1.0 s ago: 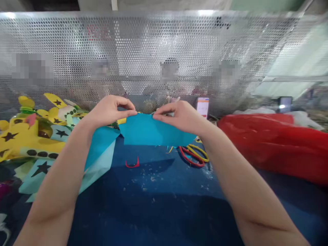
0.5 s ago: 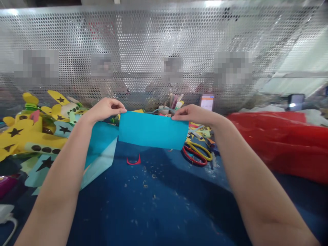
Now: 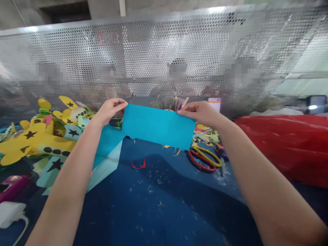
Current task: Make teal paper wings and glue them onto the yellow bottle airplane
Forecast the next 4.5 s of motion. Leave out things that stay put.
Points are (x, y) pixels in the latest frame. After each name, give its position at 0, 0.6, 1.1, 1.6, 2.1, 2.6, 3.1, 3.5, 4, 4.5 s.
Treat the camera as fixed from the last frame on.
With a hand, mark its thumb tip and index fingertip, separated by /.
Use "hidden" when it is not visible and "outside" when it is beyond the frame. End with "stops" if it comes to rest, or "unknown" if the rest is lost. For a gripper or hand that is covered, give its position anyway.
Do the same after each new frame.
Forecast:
teal paper sheet: (158, 127) (158, 135) (158, 139) (160, 142) (154, 134) (156, 110) (155, 124) (149, 130) (140, 125) (132, 118)
red and yellow scissors: (201, 156) (201, 156) (201, 156) (201, 156) (201, 156) (201, 156) (201, 156) (201, 156) (197, 153) (190, 128)
left hand: (129, 103)/(128, 106) (135, 114)/(142, 106) (139, 116)/(145, 95) (140, 126)/(145, 95) (135, 122)/(143, 105) (126, 98)/(138, 110) (148, 121)/(148, 122) (141, 128)/(143, 127) (134, 127)/(136, 126) (127, 122)/(129, 120)
right hand: (177, 112)/(179, 116) (171, 115)/(159, 122) (162, 114)/(160, 119) (159, 118)/(161, 117) (164, 124)/(162, 124) (173, 102)/(169, 103) (167, 111)/(164, 115) (166, 120)/(169, 128) (194, 159)/(201, 153) (183, 132)/(191, 134)

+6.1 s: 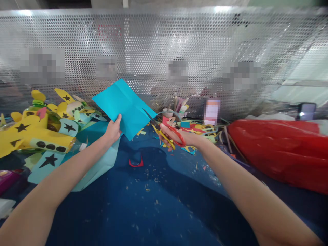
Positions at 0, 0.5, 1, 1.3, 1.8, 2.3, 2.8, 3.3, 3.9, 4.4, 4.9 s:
left hand: (120, 114)/(123, 112) (120, 113)/(123, 111) (120, 113)/(123, 110) (120, 113)/(123, 110) (120, 112)/(121, 110) (131, 117)/(129, 112) (133, 119)/(131, 113) stops

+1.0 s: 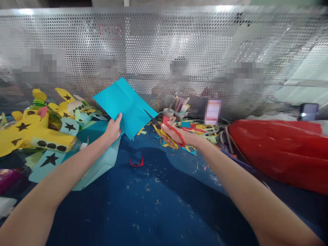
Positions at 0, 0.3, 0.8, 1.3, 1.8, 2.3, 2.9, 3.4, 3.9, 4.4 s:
teal paper sheet: (125, 107) (125, 107) (125, 107) (130, 109) stops
left hand: (121, 113)/(124, 110) (121, 113)/(123, 110) (121, 112)/(122, 109) (132, 117)/(130, 111) stops

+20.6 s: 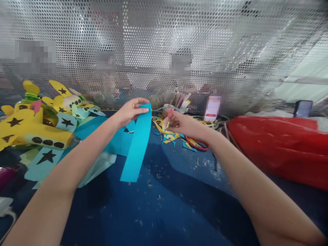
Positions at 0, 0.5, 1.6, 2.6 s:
teal paper strip: (138, 143) (154, 152) (154, 147) (151, 163)
left hand: (147, 111)/(148, 103) (142, 124)/(140, 124) (142, 124)/(139, 124) (149, 135)/(148, 131)
right hand: (168, 129)/(169, 123) (153, 139)/(153, 134) (155, 143)/(151, 142) (190, 129)/(192, 129)

